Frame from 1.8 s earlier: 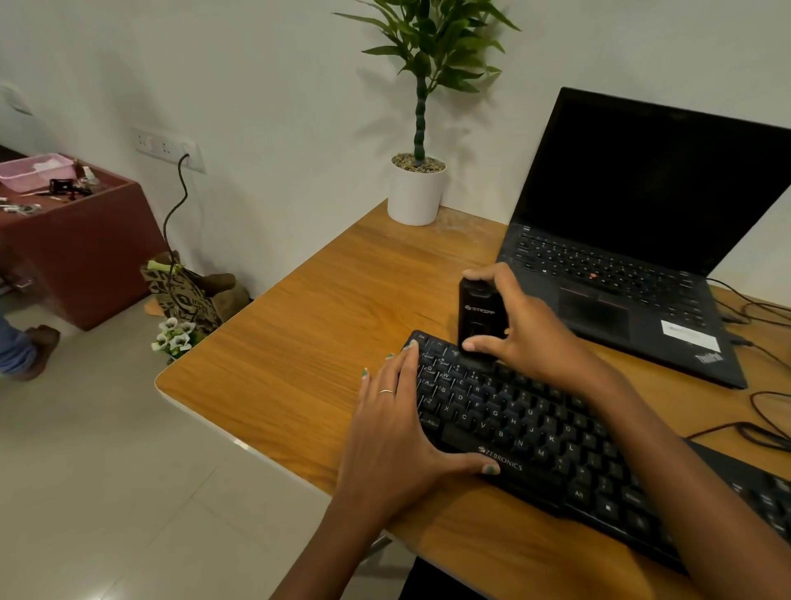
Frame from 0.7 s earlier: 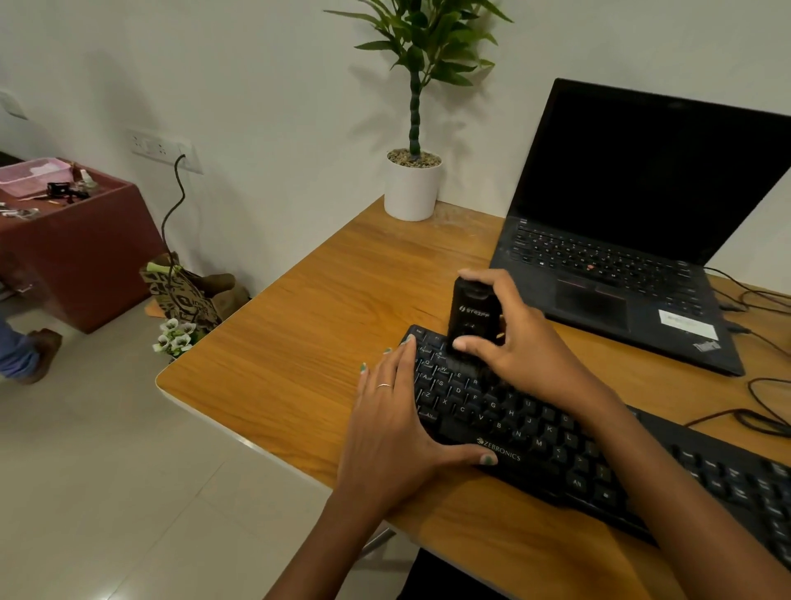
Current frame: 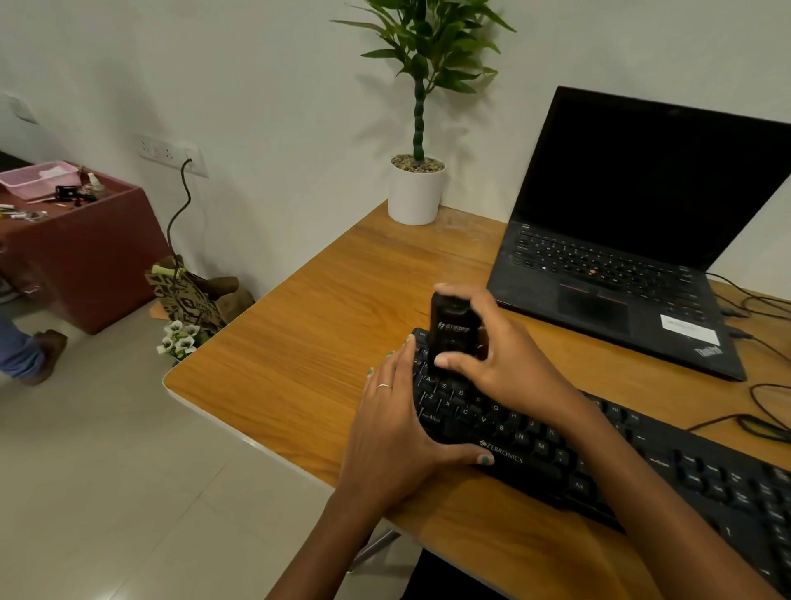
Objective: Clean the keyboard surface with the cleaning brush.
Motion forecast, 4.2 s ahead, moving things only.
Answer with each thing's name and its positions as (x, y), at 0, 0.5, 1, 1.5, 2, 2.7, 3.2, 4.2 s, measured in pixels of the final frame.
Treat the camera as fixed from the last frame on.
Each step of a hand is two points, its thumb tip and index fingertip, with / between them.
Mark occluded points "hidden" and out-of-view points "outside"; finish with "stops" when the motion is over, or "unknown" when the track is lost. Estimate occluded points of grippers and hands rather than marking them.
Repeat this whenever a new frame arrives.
black cleaning brush: (454, 339) (464, 325) (462, 341) (444, 360) (435, 362) (457, 355) (451, 363) (427, 393)
left hand: (497, 455)/(415, 330) (495, 458)/(411, 329) (493, 457)/(412, 328) (491, 453)/(414, 328) (490, 450)/(417, 329) (490, 457)/(408, 325) (468, 462)/(389, 333) (469, 459)/(386, 331)
right hand: (436, 355)/(438, 284) (441, 345)/(448, 275) (442, 357)/(447, 285) (428, 379)/(426, 302) (417, 382)/(414, 305) (433, 378)/(441, 301) (426, 388)/(432, 310) (420, 421)/(412, 358)

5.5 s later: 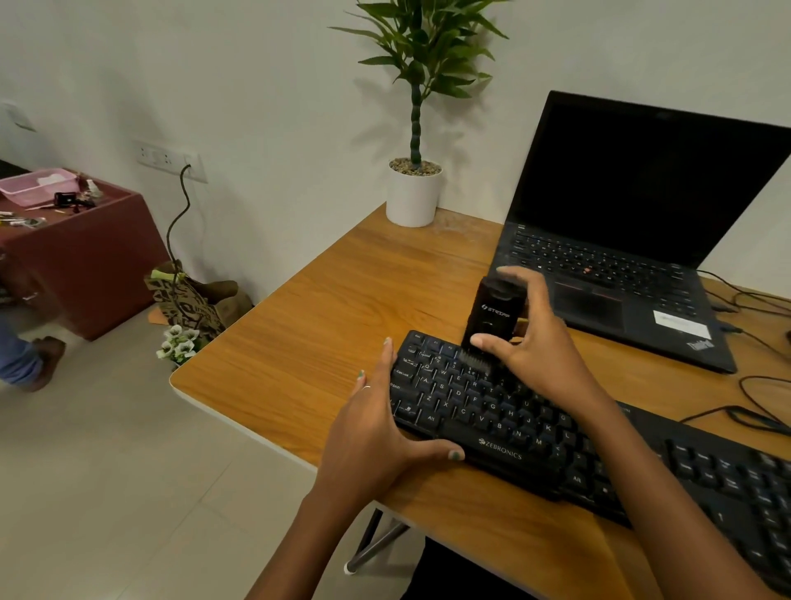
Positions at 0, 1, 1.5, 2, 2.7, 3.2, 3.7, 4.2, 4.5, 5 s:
black cleaning brush: (493, 320) (472, 318) (452, 314) (450, 311) (436, 329) (439, 331) (446, 325) (437, 328) (442, 332) (443, 344)
left hand: (470, 453)/(386, 330) (470, 452)/(383, 327) (471, 450)/(387, 325) (470, 450)/(377, 325) (473, 449)/(366, 322) (471, 450)/(369, 323) (470, 451)/(371, 324) (470, 452)/(374, 325) (469, 450)/(375, 326) (468, 448)/(366, 328)
right hand: (472, 337)/(498, 271) (454, 333)/(460, 294) (409, 329)/(450, 287) (405, 319)/(454, 285) (392, 341)/(435, 303) (395, 340)/(437, 307) (397, 335)/(448, 298) (389, 337)/(440, 300) (394, 338)/(444, 304) (390, 358)/(440, 321)

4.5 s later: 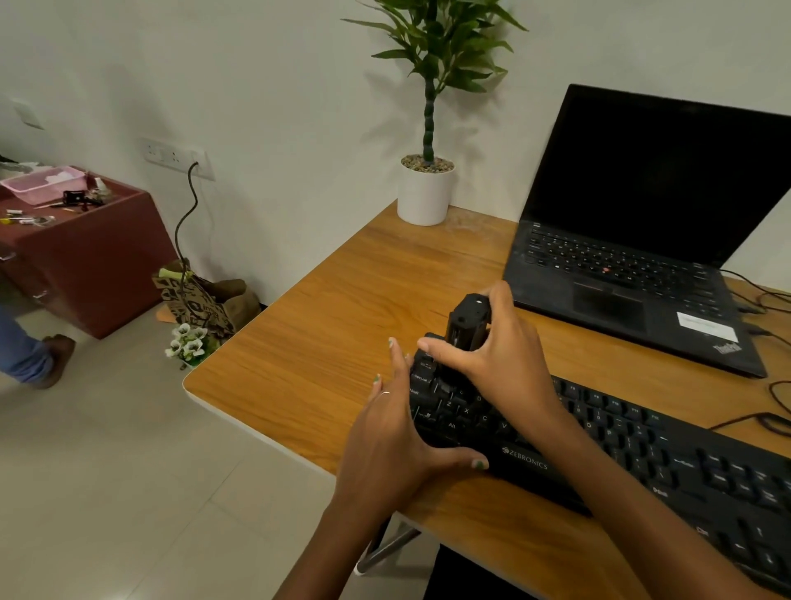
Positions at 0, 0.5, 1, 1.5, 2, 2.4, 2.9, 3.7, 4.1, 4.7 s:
black cleaning brush: (465, 336) (467, 349) (456, 349) (439, 354) (435, 346) (420, 351) (427, 342) (439, 312) (444, 298) (466, 305)
left hand: (494, 459)/(394, 329) (494, 458)/(385, 332) (497, 457)/(383, 332) (495, 453)/(377, 330) (470, 438)/(379, 325) (474, 443)/(367, 325) (473, 440)/(355, 325) (475, 439)/(365, 330) (474, 438)/(371, 327) (478, 435)/(376, 326)
right hand: (415, 343)/(467, 308) (412, 364)/(463, 325) (402, 364)/(453, 324) (389, 369)/(440, 329) (388, 361)/(436, 318) (373, 363)/(420, 324) (378, 357)/(423, 317) (401, 316)/(441, 288) (405, 301)/(439, 268) (434, 322)/(450, 285)

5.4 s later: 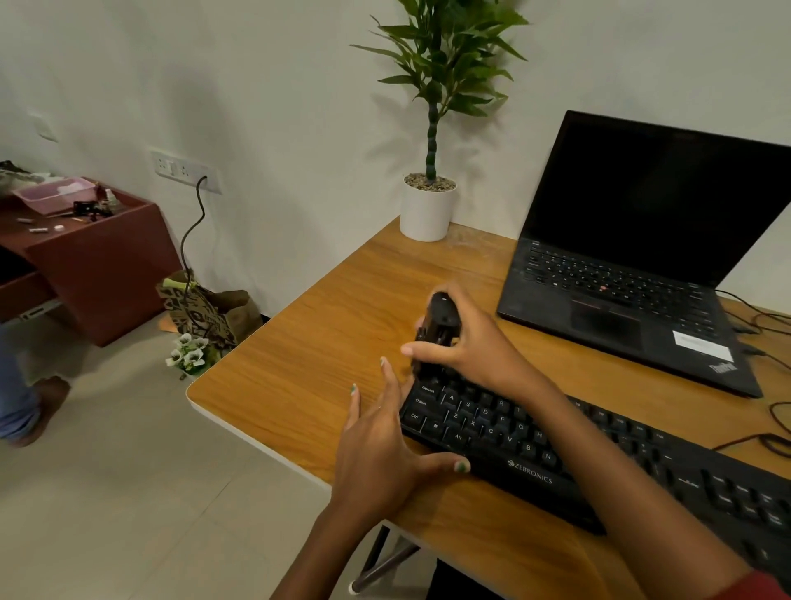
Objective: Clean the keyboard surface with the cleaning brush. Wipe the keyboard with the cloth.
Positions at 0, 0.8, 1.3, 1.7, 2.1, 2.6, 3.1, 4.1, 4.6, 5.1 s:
black cleaning brush: (438, 333) (548, 398) (554, 421) (443, 379) (526, 368) (628, 394) (746, 551) outside stops
left hand: (475, 450)/(391, 347) (474, 454)/(389, 346) (474, 454)/(388, 346) (474, 458)/(397, 351) (477, 460)/(385, 342) (478, 461)/(402, 341) (653, 552)/(601, 445) outside (764, 584)/outside (760, 586)/outside
right hand: (401, 352)/(425, 311) (525, 418)/(528, 373) (522, 450)/(528, 400) (403, 410)/(423, 357) (502, 377)/(524, 342) (614, 396)/(641, 370) outside outside outside outside

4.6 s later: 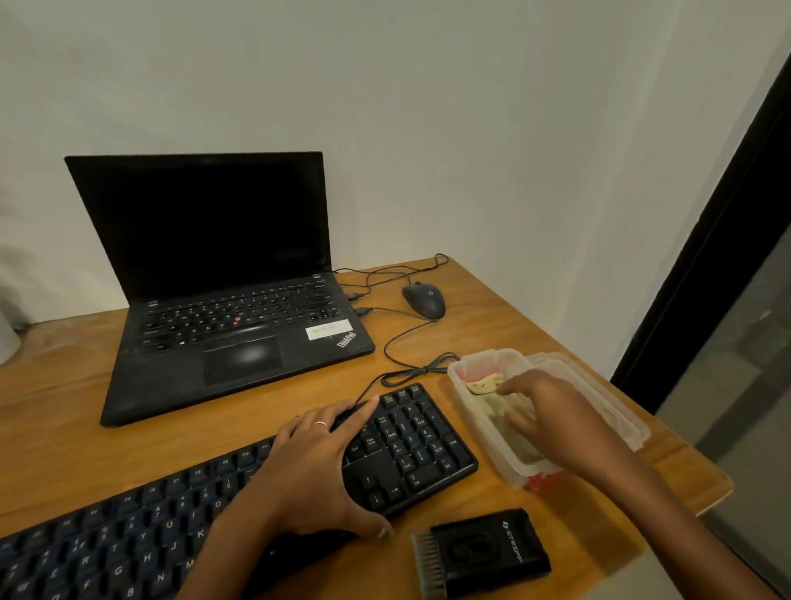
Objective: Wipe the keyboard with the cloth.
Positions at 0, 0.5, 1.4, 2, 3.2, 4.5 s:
pale yellow cloth: (504, 412) (488, 391) (466, 387) (374, 411) (393, 433) (415, 464)
left hand: (393, 526)/(378, 382) (394, 530)/(380, 391) (365, 535)/(349, 385) (370, 528)/(344, 390) stops
right hand: (498, 404)/(489, 383) (485, 405)/(479, 402) (454, 365)/(453, 352) (392, 430)/(355, 393) (376, 478)/(345, 415) (407, 465)/(386, 423)

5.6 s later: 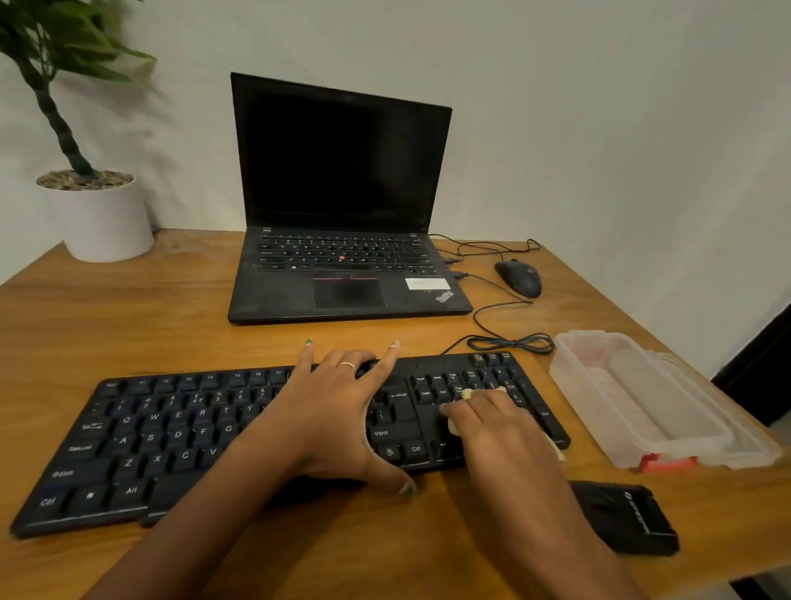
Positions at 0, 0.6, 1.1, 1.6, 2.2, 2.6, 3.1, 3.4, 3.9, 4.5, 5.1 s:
pale yellow cloth: (480, 411) (473, 389) (438, 411) (463, 359) (403, 374) (402, 369) (478, 389) (485, 406) (416, 435) (391, 429) (411, 411)
left hand: (413, 482)/(403, 332) (419, 481)/(405, 335) (420, 482)/(402, 333) (424, 483)/(388, 323) (425, 484)/(385, 319) stops
right hand: (437, 428)/(425, 369) (465, 390)/(440, 368) (423, 423)/(399, 387) (469, 358)/(453, 345) (404, 377)/(383, 362) (398, 370)/(384, 363) (488, 383)/(469, 368) (495, 410)/(474, 398) (413, 529)/(386, 451) (392, 479)/(362, 436) (411, 423)/(394, 386)

